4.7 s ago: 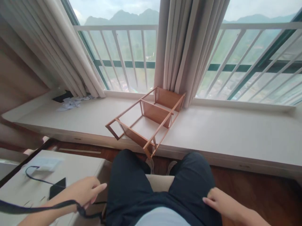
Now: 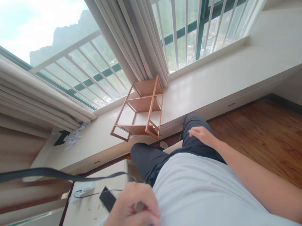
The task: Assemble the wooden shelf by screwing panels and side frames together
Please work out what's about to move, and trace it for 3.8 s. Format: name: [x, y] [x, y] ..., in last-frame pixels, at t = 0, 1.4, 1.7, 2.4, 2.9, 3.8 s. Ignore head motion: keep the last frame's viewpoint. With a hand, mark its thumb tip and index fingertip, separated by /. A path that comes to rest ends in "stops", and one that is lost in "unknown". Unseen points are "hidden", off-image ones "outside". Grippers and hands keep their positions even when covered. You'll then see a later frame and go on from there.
wooden side frame: [156, 107] [156, 107] [157, 106] [158, 104] [154, 107] [160, 96]
right hand: [189, 132]/[191, 137] [162, 114]/[162, 122] unknown

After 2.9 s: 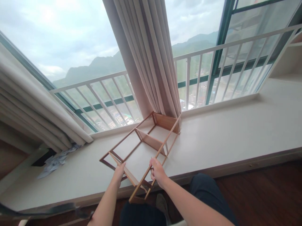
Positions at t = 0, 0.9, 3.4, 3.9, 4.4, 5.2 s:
wooden shelf body with three panels: [144, 139] [146, 146] hidden hidden [155, 137] [152, 142]
wooden side frame: [162, 154] [171, 145] [171, 159] [172, 156] [174, 154] [174, 153]
right hand: [150, 158]/[151, 164] [158, 160]/[160, 163] [163, 165]/[165, 171] [162, 164]/[163, 172] [162, 161]/[164, 166] [165, 166]/[166, 172]

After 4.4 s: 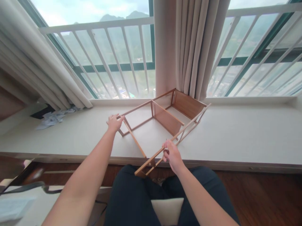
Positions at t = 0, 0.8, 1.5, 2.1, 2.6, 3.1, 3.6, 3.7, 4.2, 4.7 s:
left hand: [123, 117]/[120, 115] [145, 162]/[147, 150] stops
right hand: [166, 141]/[165, 147] [168, 148]/[168, 154] [148, 164]/[150, 172] [146, 161]/[148, 169] [145, 161]/[149, 170] [145, 163]/[150, 167] [149, 166]/[151, 164] [154, 168]/[154, 163] [157, 169]/[156, 169] [155, 166]/[152, 164]

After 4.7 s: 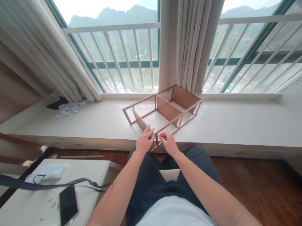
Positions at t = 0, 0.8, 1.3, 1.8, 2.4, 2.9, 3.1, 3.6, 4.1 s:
left hand: [155, 136]/[155, 129] [155, 136]/[155, 129] [152, 152]/[154, 148] [162, 142]/[165, 146] [160, 143]/[162, 150] [159, 145]/[161, 151] [157, 150]/[161, 154] [145, 159]/[146, 159] [146, 159]/[147, 160]
right hand: [161, 137]/[159, 137] [158, 137]/[157, 137] [157, 136]/[160, 135] [156, 135]/[161, 136] [162, 145]/[160, 143] [161, 144]/[158, 143] [162, 144]/[159, 143] [161, 140]/[161, 142] [161, 141]/[161, 142]

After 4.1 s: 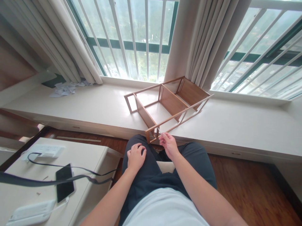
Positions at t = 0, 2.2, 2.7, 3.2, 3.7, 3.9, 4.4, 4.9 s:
left hand: [144, 150]/[146, 150] [145, 150]/[146, 150] [143, 148]/[144, 148] [143, 143]/[139, 137] [142, 140]/[139, 136] stops

